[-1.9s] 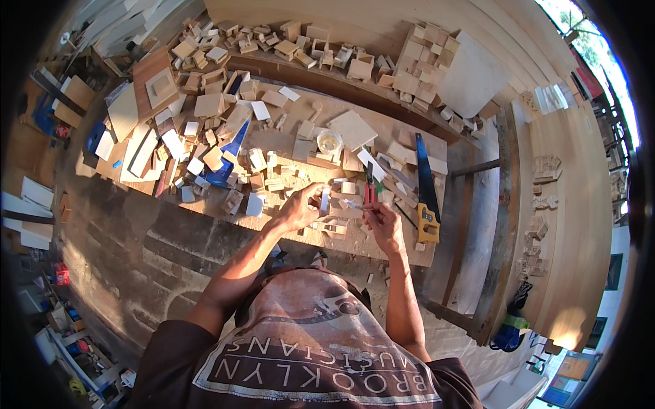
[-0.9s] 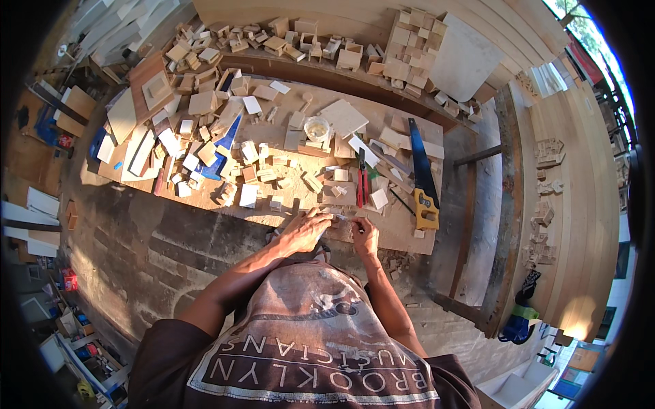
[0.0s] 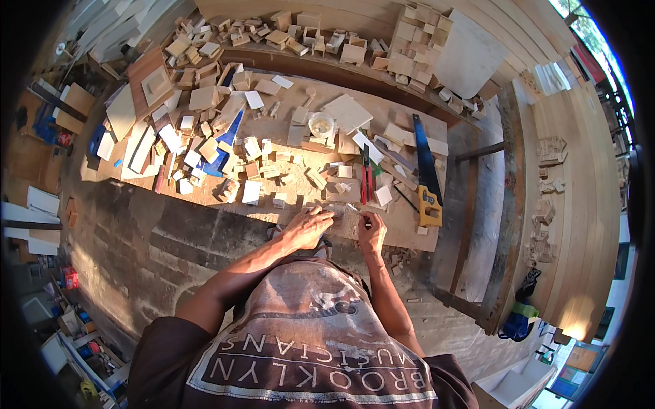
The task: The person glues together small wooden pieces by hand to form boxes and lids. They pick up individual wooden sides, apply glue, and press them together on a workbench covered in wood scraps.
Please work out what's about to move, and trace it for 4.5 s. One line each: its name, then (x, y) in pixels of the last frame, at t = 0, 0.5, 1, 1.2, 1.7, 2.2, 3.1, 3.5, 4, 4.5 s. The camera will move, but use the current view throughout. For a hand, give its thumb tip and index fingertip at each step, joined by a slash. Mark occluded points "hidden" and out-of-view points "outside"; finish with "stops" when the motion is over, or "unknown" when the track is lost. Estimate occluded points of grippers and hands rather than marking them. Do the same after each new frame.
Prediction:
thin glue spreader stick: (354, 210) (341, 134) (332, 134) stops
left hand: (316, 234)/(327, 220) (319, 228)/(326, 203) (337, 217)/(334, 188) (336, 222)/(342, 197) (326, 217)/(334, 212) (326, 220)/(331, 214) (300, 197)/(303, 197) (306, 205)/(298, 208) (307, 205)/(303, 202) (305, 205)/(303, 200)
right hand: (363, 218)/(364, 214) (348, 142)/(350, 139) (344, 197)/(340, 196) (355, 211)/(354, 210) (348, 215)/(347, 212) (346, 215)/(347, 214) (354, 212)/(353, 213) (344, 212)/(345, 214) stops

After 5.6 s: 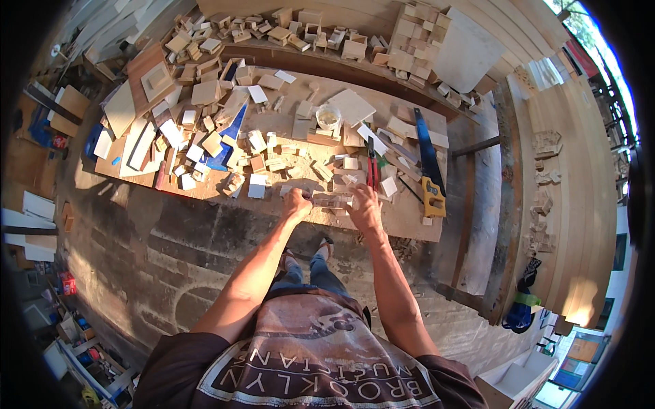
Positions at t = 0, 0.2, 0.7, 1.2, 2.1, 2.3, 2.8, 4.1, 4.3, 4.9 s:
small wooden frame assembly with flat end piece: (330, 201) (336, 203) (334, 201) (334, 202) (333, 205) (335, 204) (334, 204) (317, 227) (328, 216) (339, 203)
left hand: (308, 200)/(308, 198) (313, 200)/(307, 200) (314, 200)/(309, 196) (313, 199)/(309, 195) (309, 209)/(306, 198) (317, 208)/(318, 191) (318, 205)/(320, 202) (299, 229)/(300, 225) (313, 219)/(314, 216) (320, 206)/(322, 198)
right hand: (349, 204)/(353, 192) (361, 207)/(363, 204) (352, 206)/(353, 206) (353, 206)/(353, 206) (384, 233)/(386, 229) (364, 238)/(365, 231) (374, 227)/(374, 224) (361, 196)/(363, 182) (365, 200)/(366, 187) (373, 208)/(374, 202)

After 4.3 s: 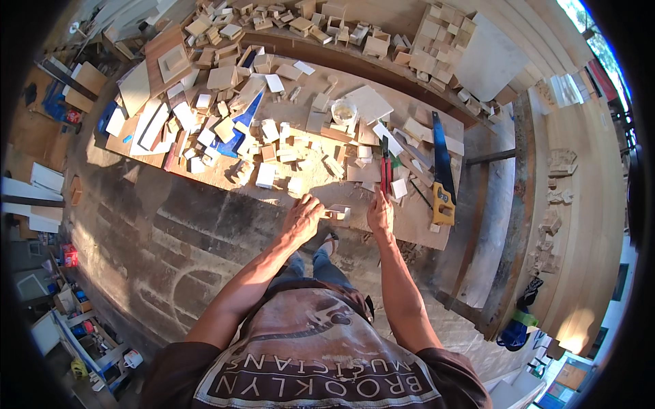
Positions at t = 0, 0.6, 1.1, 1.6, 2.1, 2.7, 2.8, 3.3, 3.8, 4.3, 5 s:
small wooden frame assembly with flat end piece: (335, 213) (347, 200) (340, 203) stops
tiny wooden piece: hidden hidden hidden hidden (310, 156) (326, 160) (324, 158) (341, 160) (343, 165) (335, 179) (343, 179)
left hand: (319, 214)/(320, 211) (327, 201)/(330, 193) (279, 199)/(275, 190) (248, 192)/(246, 184) (249, 182)/(248, 174) (296, 166)/(297, 160) (313, 157)/(315, 152) (333, 156)/(336, 155) (340, 166)/(342, 162) (333, 183)/(338, 177) (340, 181)/(347, 176)
right hand: (373, 199)/(376, 186) (381, 209)/(382, 203) (325, 148)/(323, 143) (316, 146)/(317, 148) (315, 162)/(312, 158) (333, 152)/(329, 160) (332, 153)/(329, 160) (355, 155)/(351, 158) (363, 170)/(362, 165) (343, 184)/(341, 178) (351, 183)/(350, 178)

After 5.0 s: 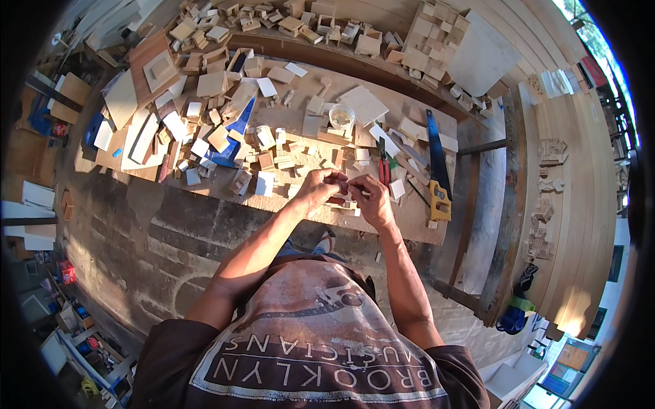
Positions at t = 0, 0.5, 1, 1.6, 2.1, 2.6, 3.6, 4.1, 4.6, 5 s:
tiny wooden piece: (344, 184) (338, 197) (337, 197) (338, 196) (338, 197) (332, 198) (328, 182) (332, 182) (337, 182) (339, 180)
left hand: (341, 186)/(347, 181) (326, 208)/(327, 205) (322, 219)/(323, 213) (323, 217)/(325, 210) (324, 215)/(324, 208) (329, 203)/(329, 196) (322, 182)/(325, 177) (325, 181)/(329, 174) (330, 184)/(333, 177) (326, 191)/(334, 181)
right hand: (353, 188)/(351, 183) (344, 205)/(345, 202) (345, 206)/(343, 204) (346, 208)/(344, 203) (345, 207)/(344, 204) (336, 198)/(337, 197) (337, 182)/(331, 182) stops

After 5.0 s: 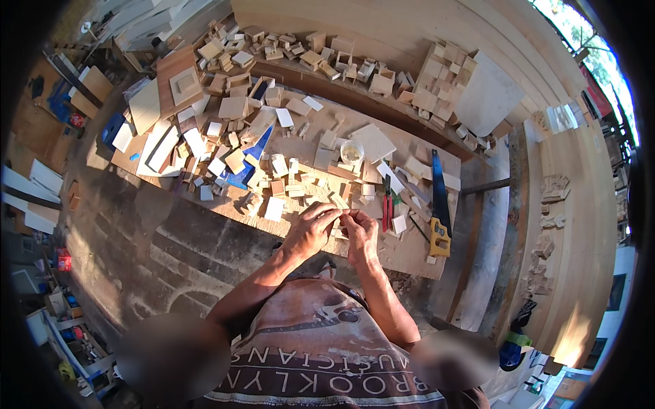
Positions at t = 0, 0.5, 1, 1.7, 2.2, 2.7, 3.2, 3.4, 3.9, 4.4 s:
thin glue spreader stick: (357, 164) (357, 164) (359, 161) (351, 171) (362, 196) (366, 204) (367, 202) (374, 201) (376, 205) (371, 207)
tiny wooden piece: (345, 212) (331, 190) (344, 163) (333, 169) (344, 188) (348, 192) (352, 191) (355, 196) (355, 203) (354, 207)
left hand: (332, 221)/(340, 212) (328, 193)/(331, 188) (336, 176)/(347, 161) (330, 176)/(331, 166) (337, 196)/(338, 181) (343, 200)/(342, 186) (345, 200)/(347, 186) (344, 201)/(345, 187) (342, 204)/(345, 197) (345, 207)/(348, 202)
right hand: (344, 212)/(342, 213) (353, 185)/(355, 180) (363, 163)/(363, 158) (372, 182)/(374, 177) (382, 212)/(383, 205) (388, 221)/(388, 217) (386, 223)/(387, 219) (393, 221)/(397, 214) (397, 213)/(392, 207) (393, 215)/(390, 208)

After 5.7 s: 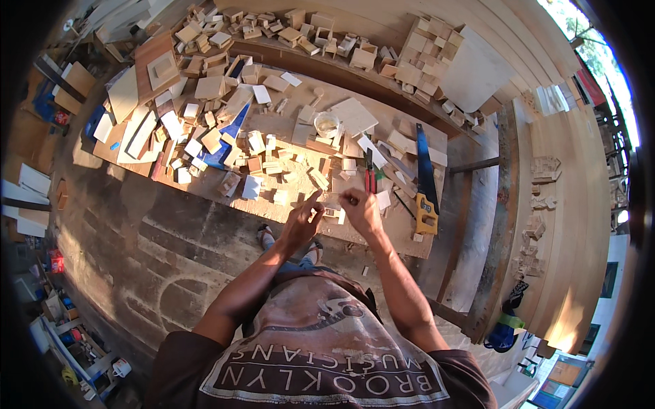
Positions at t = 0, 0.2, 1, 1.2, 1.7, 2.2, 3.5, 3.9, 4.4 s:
tiny wooden piece: (320, 207) (329, 211) (314, 232) (312, 231) (329, 217) hidden hidden hidden hidden
left hand: (324, 213)/(322, 188) (320, 212)/(324, 190) (305, 232)/(323, 218) (308, 231)/(324, 211) (313, 215)/(316, 211) stops
right hand: (342, 198)/(343, 195) (334, 211)/(335, 212) (316, 232)/(314, 236) (316, 230)/(313, 234) (332, 216)/(334, 218) (326, 216)/(332, 215) (333, 216)/(336, 217) (341, 219)/(343, 221) (330, 218)/(334, 218)

